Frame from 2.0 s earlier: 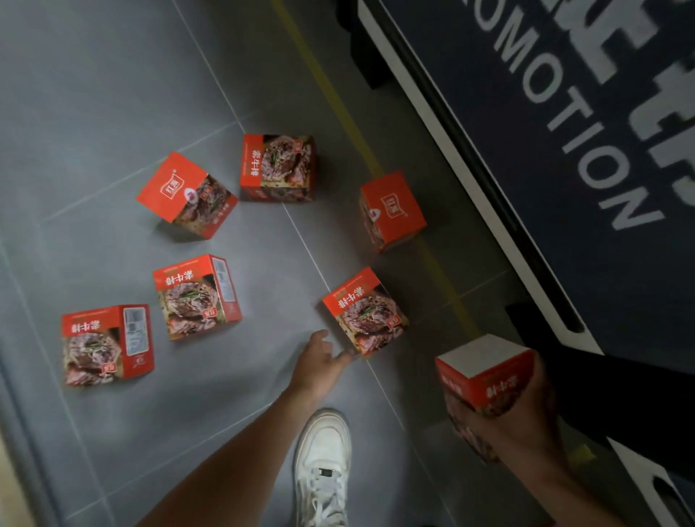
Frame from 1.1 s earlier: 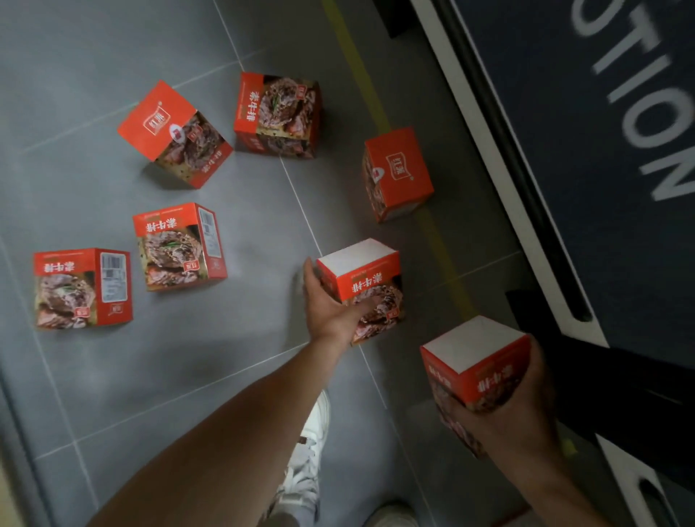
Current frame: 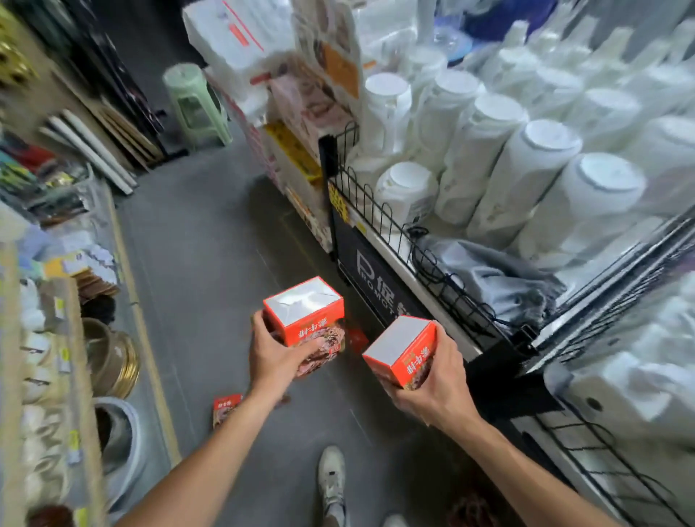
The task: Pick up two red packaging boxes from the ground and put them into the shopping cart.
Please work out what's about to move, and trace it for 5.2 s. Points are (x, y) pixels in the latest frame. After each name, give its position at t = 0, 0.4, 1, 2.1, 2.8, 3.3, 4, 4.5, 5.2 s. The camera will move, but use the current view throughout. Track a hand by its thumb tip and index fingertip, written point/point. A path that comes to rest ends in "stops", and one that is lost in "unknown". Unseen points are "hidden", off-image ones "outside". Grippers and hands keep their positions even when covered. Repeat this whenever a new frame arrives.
red packaging box: (402, 356) (477, 350) outside hidden hidden hidden hidden hidden hidden
red packaging box: (306, 324) (317, 288) (468, 339) hidden hidden hidden hidden hidden hidden
left hand: (323, 345)/(280, 315) (340, 327)/(287, 259) (484, 400)/(463, 282) unknown
right hand: (383, 386)/(435, 320) (455, 391)/(532, 301) outside unknown

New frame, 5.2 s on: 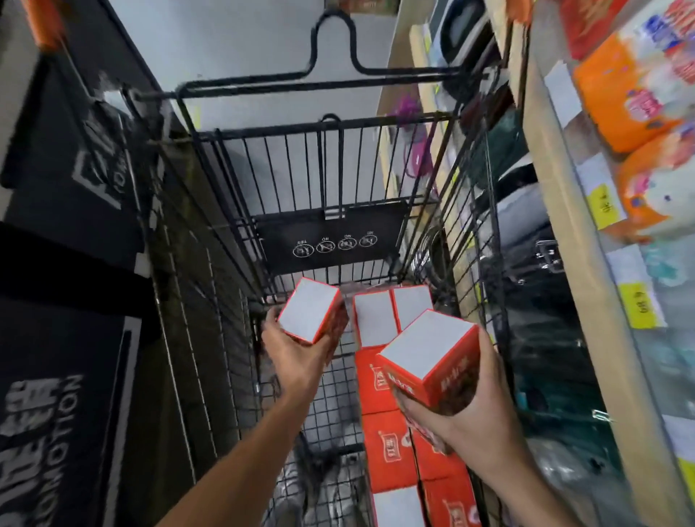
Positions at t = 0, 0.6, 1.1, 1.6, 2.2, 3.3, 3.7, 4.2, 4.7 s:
red packaging box: (431, 367) (424, 366) (389, 331) (375, 338) (398, 314) (421, 295) (443, 315) (443, 315) hidden
red packaging box: (312, 312) (337, 320) (334, 317) (334, 317) (334, 317) (334, 317) (334, 317) (334, 317) hidden
left hand: (331, 332)/(285, 308) (347, 341)/(323, 333) (373, 337)/(364, 308) (368, 364)/(345, 311) (327, 319)/(324, 299) (335, 322)/(333, 280) (347, 296)/(335, 132) unknown
right hand: (401, 407)/(474, 322) (395, 410)/(463, 326) (373, 376)/(424, 288) (368, 398)/(417, 293) (412, 359)/(417, 288) (411, 345)/(398, 257) (468, 282)/(484, 149) unknown

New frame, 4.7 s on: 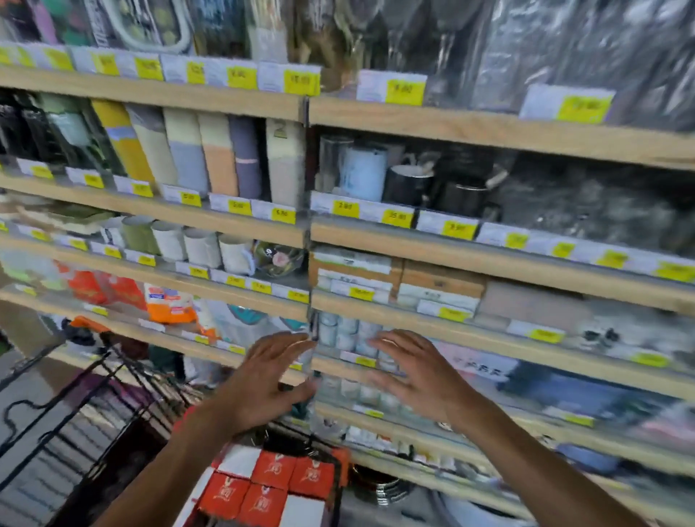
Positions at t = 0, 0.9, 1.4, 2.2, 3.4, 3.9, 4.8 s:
left hand: (315, 383)/(314, 341) outside outside unknown
right hand: (373, 370)/(368, 342) outside outside unknown

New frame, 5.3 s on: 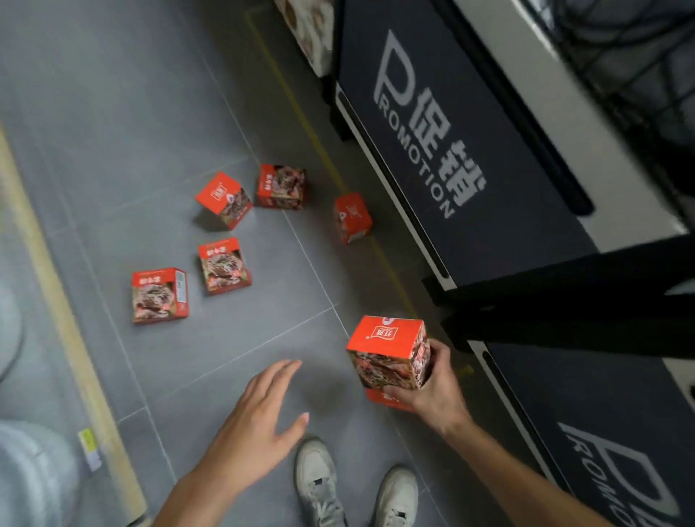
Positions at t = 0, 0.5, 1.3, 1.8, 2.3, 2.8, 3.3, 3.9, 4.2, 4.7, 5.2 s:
red packaging box: (390, 360) (349, 273) (358, 204) (390, 228) (383, 225) (371, 159) outside hidden hidden hidden hidden
red packaging box: (352, 216) (352, 216) (352, 216) (352, 216) (357, 222) (314, 172) outside hidden hidden hidden hidden
left hand: (302, 413)/(295, 358) (233, 342)/(221, 296) (288, 252)/(274, 226) (328, 221)/(345, 187) (349, 217)/(370, 198) (288, 164)/(314, 137) outside unknown
right hand: (384, 394)/(419, 341) (338, 307)/(378, 245) (344, 223)/(375, 181) (370, 238)/(401, 211) (371, 239)/(398, 210) (353, 181)/(393, 142) outside unknown

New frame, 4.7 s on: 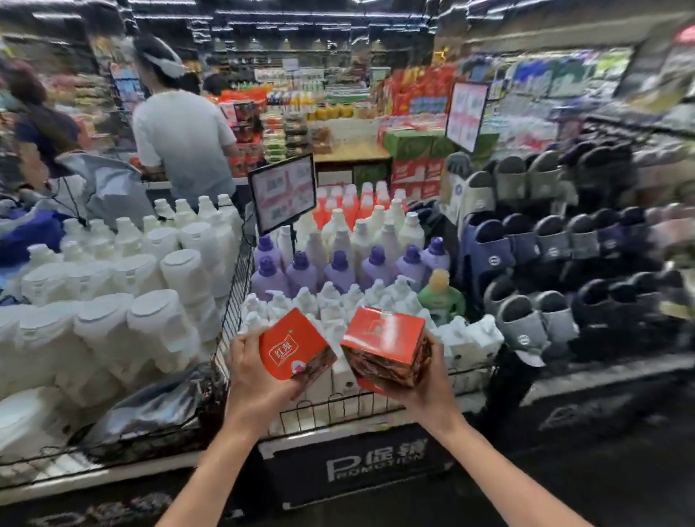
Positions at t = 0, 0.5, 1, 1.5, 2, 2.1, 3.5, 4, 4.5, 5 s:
red packaging box: (386, 348) (539, 370) outside outside outside outside outside outside outside outside
red packaging box: (296, 349) (439, 331) (673, 419) outside outside outside outside outside outside outside
left hand: (315, 378)/(271, 329) (449, 364)/(430, 311) (682, 443)/(643, 377) outside outside outside outside outside outside outside
right hand: (421, 339)/(397, 328) (514, 405)/(583, 377) outside outside outside outside outside outside outside outside

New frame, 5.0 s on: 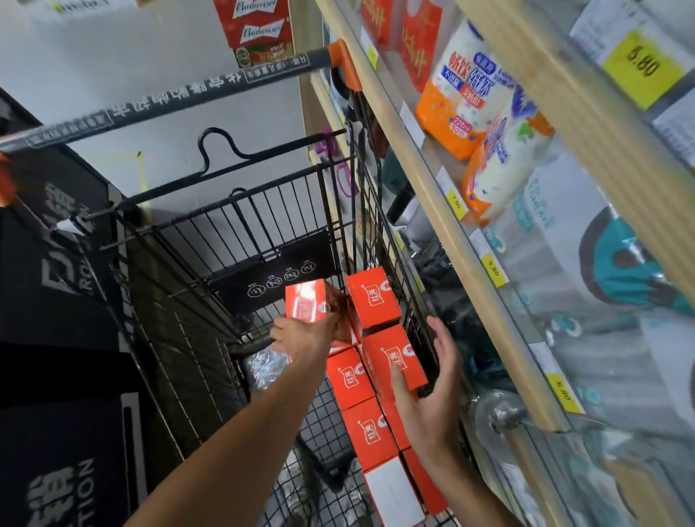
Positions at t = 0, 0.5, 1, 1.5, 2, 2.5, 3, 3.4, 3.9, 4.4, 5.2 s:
red packaging box: (316, 311) (332, 316) (332, 324) (332, 324) (332, 324) hidden hidden hidden hidden hidden hidden
left hand: (333, 314)/(285, 321) (334, 321)/(309, 316) (275, 310)/(262, 238) unknown
right hand: (396, 365)/(434, 324) (401, 353)/(431, 312) (390, 319)/(408, 240) unknown

